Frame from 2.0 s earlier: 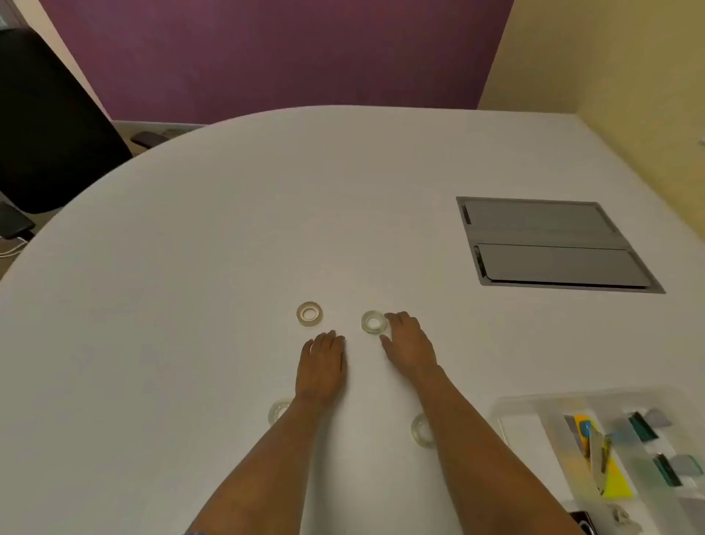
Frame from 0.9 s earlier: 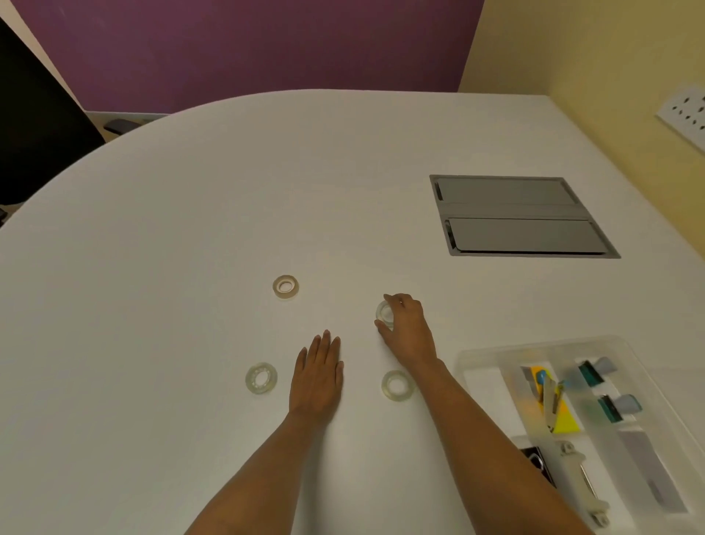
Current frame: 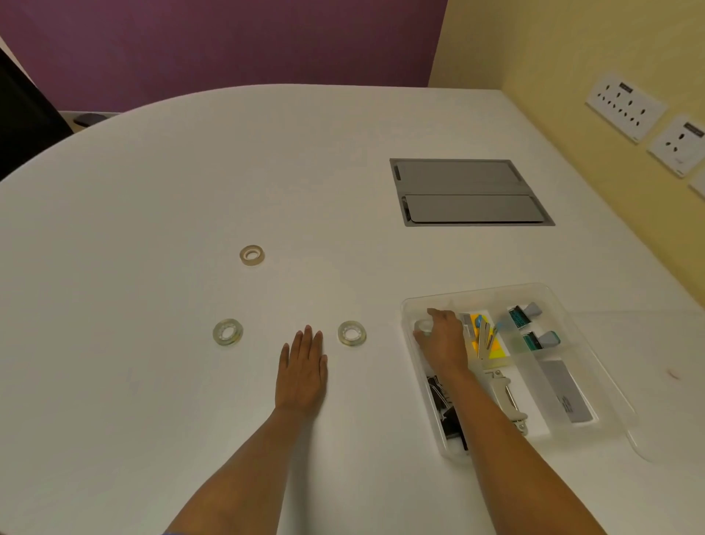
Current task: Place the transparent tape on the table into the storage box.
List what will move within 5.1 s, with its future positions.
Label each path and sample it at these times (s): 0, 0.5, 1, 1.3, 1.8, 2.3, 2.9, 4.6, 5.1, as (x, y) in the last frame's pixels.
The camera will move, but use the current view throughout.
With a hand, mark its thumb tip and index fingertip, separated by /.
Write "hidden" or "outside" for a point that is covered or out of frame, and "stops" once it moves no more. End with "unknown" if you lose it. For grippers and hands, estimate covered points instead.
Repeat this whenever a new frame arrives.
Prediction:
clear tape roll: (351, 333) (351, 333) (351, 333) (351, 333) (347, 330) (368, 306) (431, 341) (425, 347) (425, 347)
left hand: (322, 357)/(316, 329) (322, 357)/(316, 329) (322, 358)/(316, 328) (321, 357)/(315, 331) (321, 355)/(316, 330) (321, 357)/(316, 330) (321, 358)/(316, 332) (307, 301)/(299, 280) unknown
right hand: (418, 330)/(430, 310) (416, 342)/(426, 317) (421, 324)/(423, 305) (364, 325)/(365, 301) (337, 339)/(346, 312) (364, 313)/(374, 285) (424, 353)/(433, 328) (286, 269)/(284, 251) (245, 266)/(248, 237)

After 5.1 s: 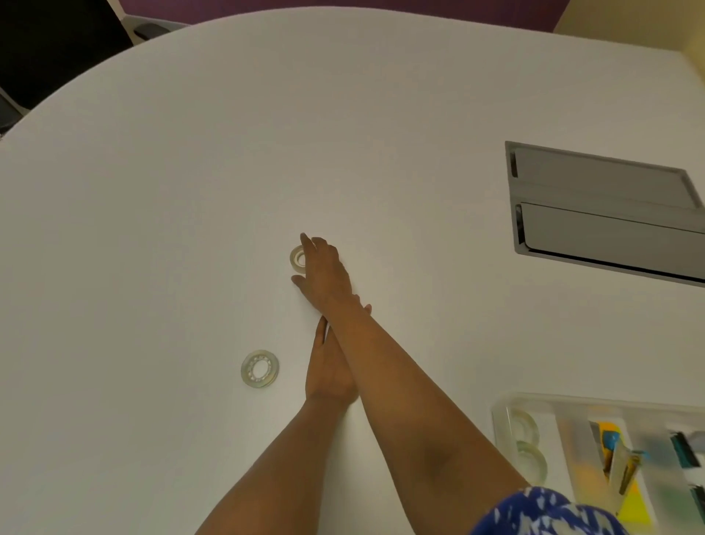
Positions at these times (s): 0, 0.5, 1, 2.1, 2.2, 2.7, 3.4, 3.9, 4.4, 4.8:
yellowish tape roll: (303, 259) (327, 265) (441, 333) (544, 439) (544, 435) (540, 432) (547, 432) stops
clear tape roll: (260, 368) (260, 368) (260, 368) (260, 368) (260, 368) (260, 368) (260, 368) (260, 368) (261, 366) (320, 364)
right hand: (295, 275)/(305, 234) (322, 277)/(327, 243) (434, 349)/(447, 307) (535, 455)/(557, 422) (535, 448)/(558, 416) (545, 445)/(545, 417) (341, 394)/(350, 358) (250, 398)/(271, 346) (253, 385)/(273, 345) (312, 385)/(334, 342)

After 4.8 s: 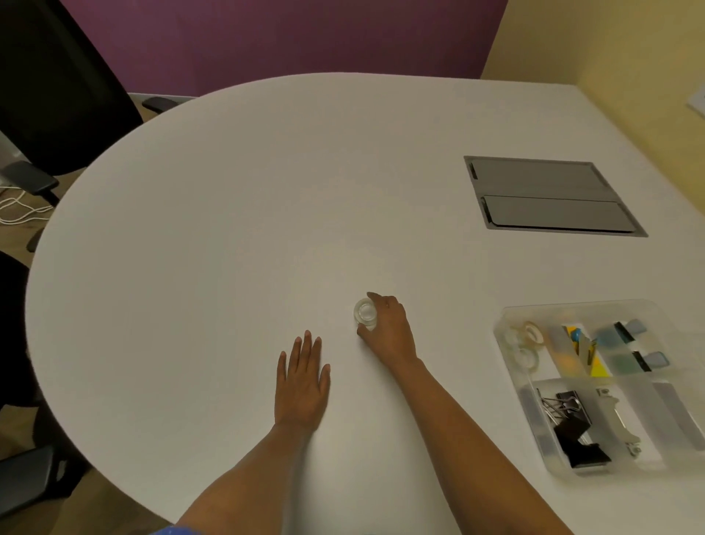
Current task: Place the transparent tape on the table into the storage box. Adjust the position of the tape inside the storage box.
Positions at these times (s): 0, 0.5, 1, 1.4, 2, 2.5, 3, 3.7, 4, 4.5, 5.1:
clear tape roll: (367, 312) (503, 310) (542, 346) (546, 355) (557, 366) stops
left hand: (327, 363)/(314, 337) (449, 378)/(419, 347) (487, 396)/(456, 358) (498, 392)/(462, 354) (516, 333)/(507, 319) (526, 336)/(511, 322) (522, 333)/(506, 325) (529, 336)/(516, 333) (534, 340)/(519, 342) (527, 340)/(519, 323) (537, 344)/(513, 325)
right hand: (365, 325)/(374, 295) (494, 325)/(504, 296) (542, 360)/(538, 329) (542, 357)/(536, 331) (555, 329)/(544, 316) (551, 325)/(534, 313) (543, 326)/(521, 314) (545, 327)/(529, 319) (544, 356)/(530, 341) (560, 356)/(555, 338) (554, 332)/(551, 319)

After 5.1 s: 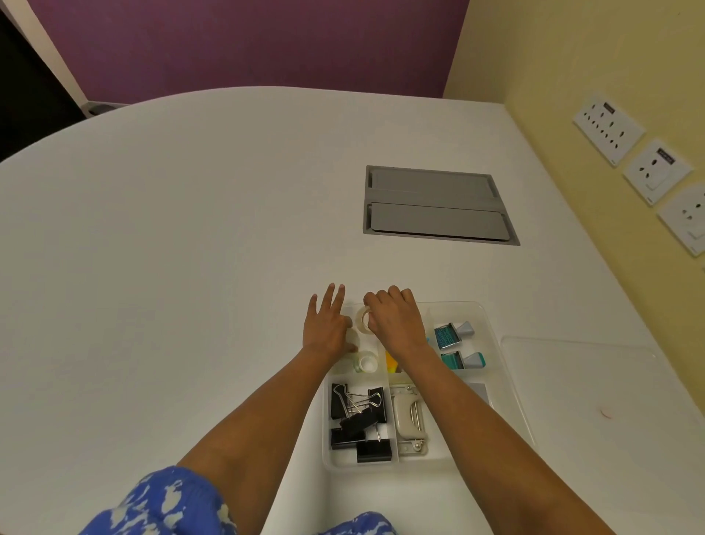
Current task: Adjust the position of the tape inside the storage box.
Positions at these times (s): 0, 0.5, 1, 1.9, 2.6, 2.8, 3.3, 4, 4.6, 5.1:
yellowish tape roll: (367, 320) (363, 334) stops
left hand: (362, 342)/(349, 323) (359, 336)/(351, 311) (355, 341)/(346, 322) (353, 343)/(348, 319) (336, 354)/(336, 330) (336, 351)/(337, 329) (338, 345)/(336, 326) (363, 361)/(349, 340) (357, 359)/(347, 344) (354, 342)/(350, 322)
right hand: (378, 330)/(372, 318) (368, 360)/(366, 345) (375, 345)/(367, 328) (368, 330)/(361, 320) (371, 350)/(363, 341) (373, 353)/(365, 344) (374, 376)/(366, 355) (361, 359)/(354, 339) (361, 360)/(355, 341) (367, 331)/(358, 312)

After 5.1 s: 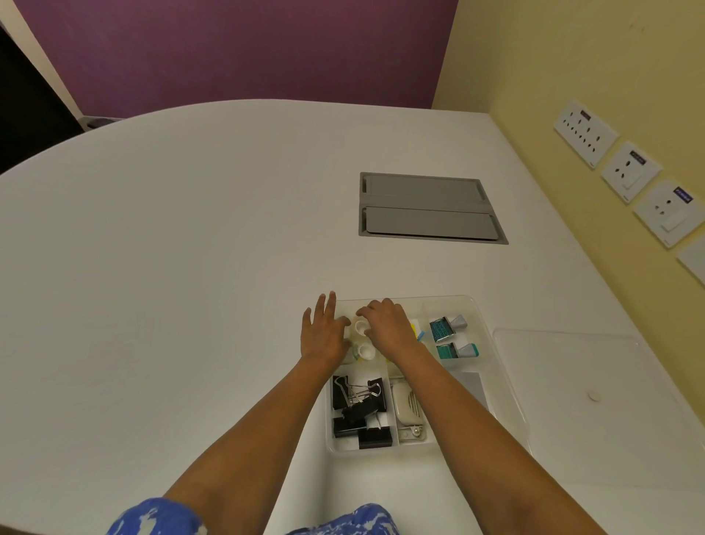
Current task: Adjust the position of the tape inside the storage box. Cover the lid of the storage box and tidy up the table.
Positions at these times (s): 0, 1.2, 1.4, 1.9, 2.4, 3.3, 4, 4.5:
clear plastic box lid: (589, 399) (589, 399) (589, 399) (589, 399) (589, 399) (589, 399) (619, 395) (650, 300)
left hand: (353, 336)/(349, 317) (347, 327)/(345, 320) (344, 327)/(344, 322) (344, 320)/(342, 310) (354, 305)/(353, 298) (555, 366)/(531, 346) (548, 326)/(510, 327) (572, 209)/(607, 225)
right hand: (366, 325)/(357, 308) (358, 323)/(355, 311) (357, 326)/(355, 310) (364, 314)/(355, 300) (384, 312)/(386, 295) (618, 375)/(625, 356) (693, 370)/(695, 363) outside

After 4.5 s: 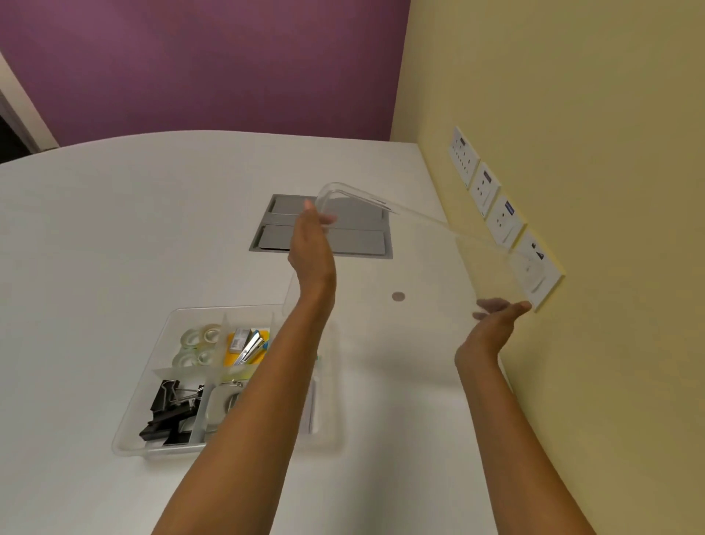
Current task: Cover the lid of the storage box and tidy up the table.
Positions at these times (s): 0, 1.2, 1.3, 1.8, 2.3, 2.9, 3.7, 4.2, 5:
clear plastic box lid: (399, 293) (240, 340) (241, 348) (245, 383) (249, 376) (252, 372) (253, 374) (250, 372) (236, 367)
left hand: (306, 209)/(336, 223) (158, 272)/(163, 262) (156, 284)/(162, 272) (168, 317)/(170, 313) (170, 313)/(173, 310) (174, 305)/(178, 308) (175, 303)/(189, 318) (175, 310)/(180, 313) (127, 407)/(143, 410)
right hand: (525, 310)/(482, 304) (314, 298)/(330, 288) (318, 308)/(331, 292) (316, 318)/(324, 307) (325, 321)/(332, 314) (322, 300)/(333, 320) (322, 303)/(336, 321) (323, 310)/(330, 329) (320, 398)/(323, 408)

